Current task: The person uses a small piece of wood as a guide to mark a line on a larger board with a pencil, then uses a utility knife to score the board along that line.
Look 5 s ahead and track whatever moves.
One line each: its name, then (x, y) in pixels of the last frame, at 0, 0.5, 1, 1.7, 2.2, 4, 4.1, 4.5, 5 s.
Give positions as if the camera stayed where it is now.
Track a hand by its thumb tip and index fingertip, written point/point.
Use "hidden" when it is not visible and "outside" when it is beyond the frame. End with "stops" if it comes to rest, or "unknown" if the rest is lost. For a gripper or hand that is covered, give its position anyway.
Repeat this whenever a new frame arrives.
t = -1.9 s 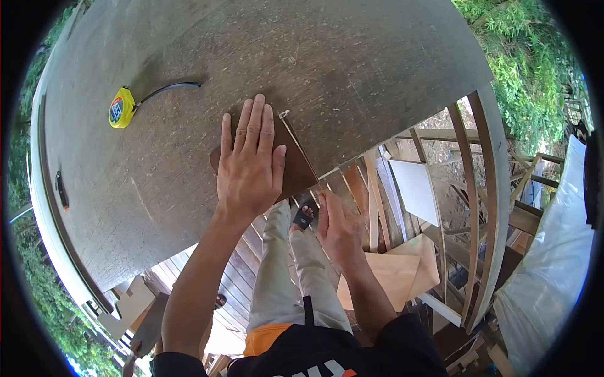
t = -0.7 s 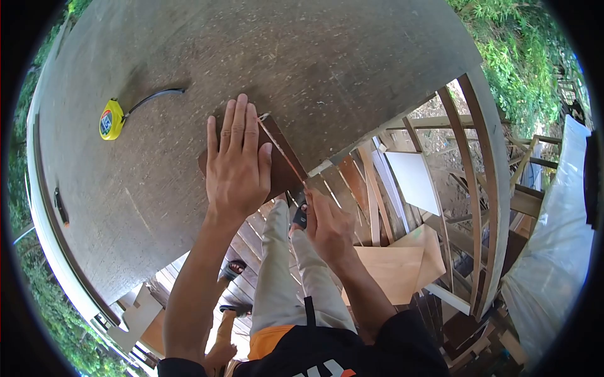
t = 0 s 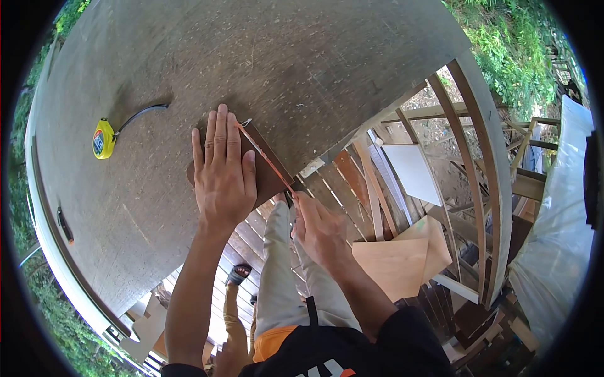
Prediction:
orange-framed hacksaw: (274, 170) (280, 175) (287, 187) (273, 170) (298, 195) (271, 169) stops
right hand: (297, 206)/(296, 194) (301, 211)/(300, 200) (307, 227)/(307, 215) (297, 207)/(296, 196) (319, 234)/(317, 225) (295, 208)/(294, 195) stops

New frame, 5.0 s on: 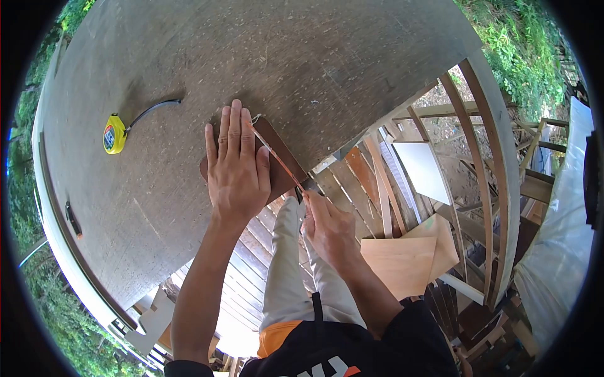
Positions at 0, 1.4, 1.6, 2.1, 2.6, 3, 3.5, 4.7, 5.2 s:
orange-framed hacksaw: (284, 167) (283, 170) (283, 168) (295, 181) (291, 181) (282, 166) (282, 166) (301, 191) (285, 177)
right hand: (308, 206)/(308, 192) (308, 209)/(309, 197) (308, 207)/(308, 196) (314, 218)/(315, 208) (312, 221)/(313, 199) (304, 211)/(303, 184) (305, 211)/(302, 184) (321, 230)/(320, 211) (309, 217)/(307, 192)

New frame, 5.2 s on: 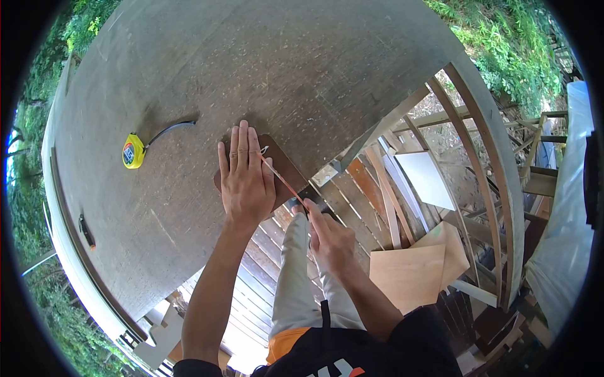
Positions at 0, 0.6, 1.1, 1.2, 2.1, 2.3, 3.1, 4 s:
orange-framed hacksaw: (289, 187) (284, 179) (302, 211) (291, 207) (291, 188) (311, 209) (285, 183) (302, 203)
right hand: (311, 222)/(308, 199) (307, 219)/(305, 196) (326, 244)/(323, 225) (317, 237)/(312, 217) (314, 224)/(311, 205) (327, 242)/(325, 225) (305, 217)/(303, 196) (323, 237)/(319, 218)

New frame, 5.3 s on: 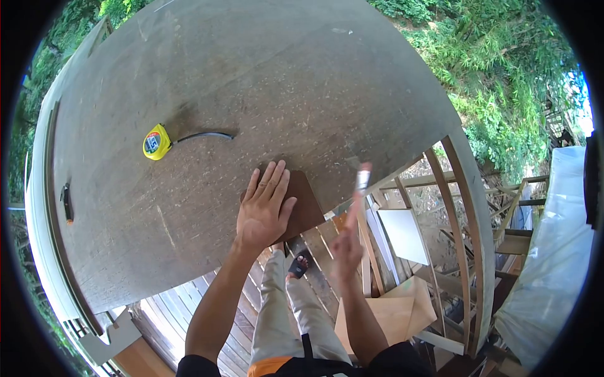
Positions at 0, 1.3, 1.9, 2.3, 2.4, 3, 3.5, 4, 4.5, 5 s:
orange-framed hacksaw: (356, 207) (298, 213) (300, 214) (311, 246) (303, 238) (299, 216) (299, 216) (306, 242) (299, 215) (298, 214)
right hand: (338, 235)/(343, 216) (309, 247)/(314, 227) (310, 247)/(313, 232) (319, 276)/(323, 261) (314, 268)/(319, 253) (311, 250)/(313, 234) (310, 249)/(313, 234) (318, 271)/(321, 256) (309, 247)/(314, 233) (311, 247)/(314, 234)

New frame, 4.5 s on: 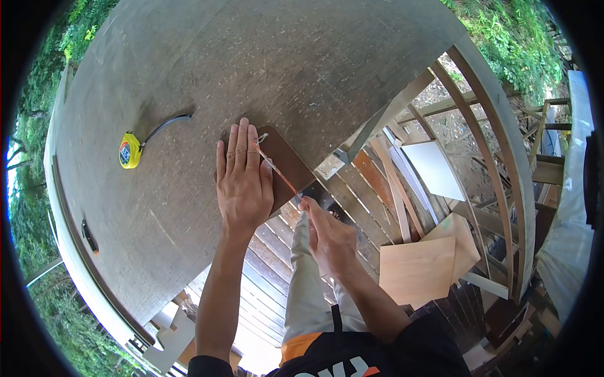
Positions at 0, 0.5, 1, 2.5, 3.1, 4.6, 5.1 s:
orange-framed hacksaw: (285, 179) (284, 178) (301, 196) (289, 197) (284, 182) stops
right hand: (307, 215)/(307, 197) (309, 214)/(308, 198) (325, 235)/(323, 217) (314, 234)/(311, 214) (307, 219)/(305, 201) stops

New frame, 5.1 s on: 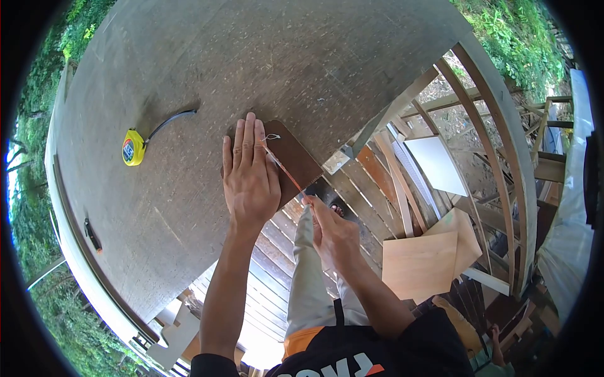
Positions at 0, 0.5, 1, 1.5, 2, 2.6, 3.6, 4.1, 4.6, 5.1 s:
orange-framed hacksaw: (290, 176) (341, 198) (319, 158) (347, 141) (291, 168) (290, 168) (313, 201) (288, 168) (287, 170) (301, 185)
left hand: (264, 157)/(256, 121) (268, 152)/(251, 120) (270, 173)/(253, 140) (270, 173)/(255, 142) (266, 173)/(254, 137) stops
right hand: (312, 214)/(311, 198) (348, 233)/(348, 217) (324, 194)/(328, 164) (343, 188)/(338, 172) (308, 205)/(308, 183) (309, 204)/(308, 185) (332, 237)/(330, 218) (310, 206)/(309, 191) (311, 208)/(309, 191) (326, 226)/(323, 212)

